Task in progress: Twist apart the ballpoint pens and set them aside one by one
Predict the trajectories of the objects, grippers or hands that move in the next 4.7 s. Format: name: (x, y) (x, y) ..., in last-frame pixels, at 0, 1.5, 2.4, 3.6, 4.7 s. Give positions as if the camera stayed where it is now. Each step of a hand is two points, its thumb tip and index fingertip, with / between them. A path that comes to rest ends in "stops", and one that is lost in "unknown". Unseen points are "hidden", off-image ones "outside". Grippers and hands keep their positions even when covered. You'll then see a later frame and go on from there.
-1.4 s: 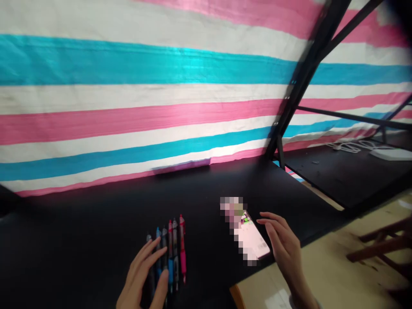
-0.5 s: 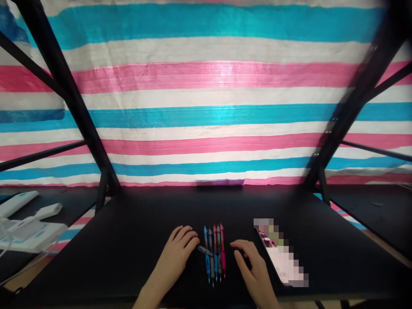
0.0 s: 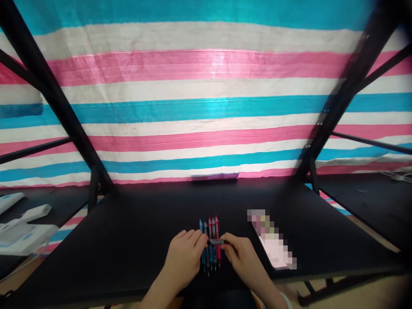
left hand: (201, 240)/(205, 244) (192, 239)/(188, 237) (183, 236)/(181, 235) (192, 238)/(188, 237) (190, 230)/(186, 227)
right hand: (221, 243)/(222, 258) (221, 239)/(221, 240) (237, 236)/(238, 235) (225, 238)/(224, 234) (223, 237)/(229, 257)

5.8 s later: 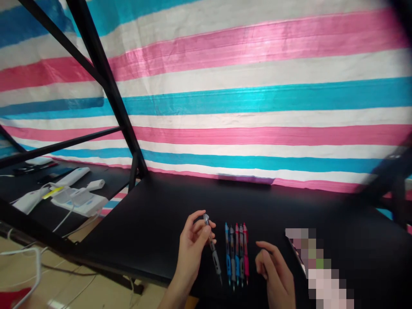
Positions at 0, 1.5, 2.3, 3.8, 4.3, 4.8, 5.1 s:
gray ballpoint pen: (213, 249) (197, 244) (194, 236) stops
left hand: (210, 226)/(204, 214) (200, 219)/(196, 215) (193, 216)/(189, 211) unknown
right hand: (263, 250)/(257, 246) (343, 276)/(333, 261) (336, 264)/(320, 250) (336, 271)/(322, 264) (353, 285)/(336, 292) (377, 291)/(351, 284) outside/(381, 293)

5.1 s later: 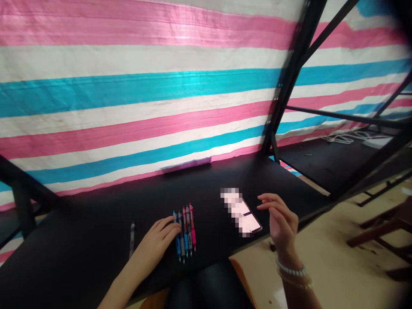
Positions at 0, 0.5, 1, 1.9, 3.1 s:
blue ballpoint pen: (177, 237) (176, 241) (182, 230) (177, 231) (177, 230)
left hand: (168, 234)/(183, 231) (174, 235)/(180, 236) (177, 230)/(187, 224) (167, 236)/(164, 233) (164, 234)/(161, 233)
right hand: (271, 208)/(261, 209) (224, 218)/(215, 227) (194, 226)/(195, 240) (198, 224)/(197, 232) (200, 221)/(202, 230)

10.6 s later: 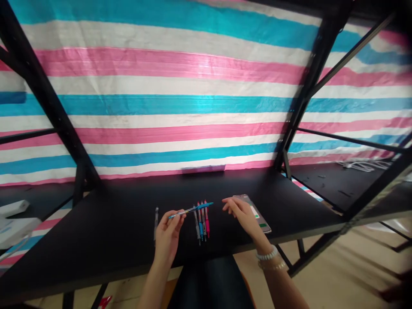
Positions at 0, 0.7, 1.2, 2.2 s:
right hand: (229, 200)/(223, 203) (215, 204)/(213, 213) (212, 209)/(211, 214) (224, 209)/(225, 208)

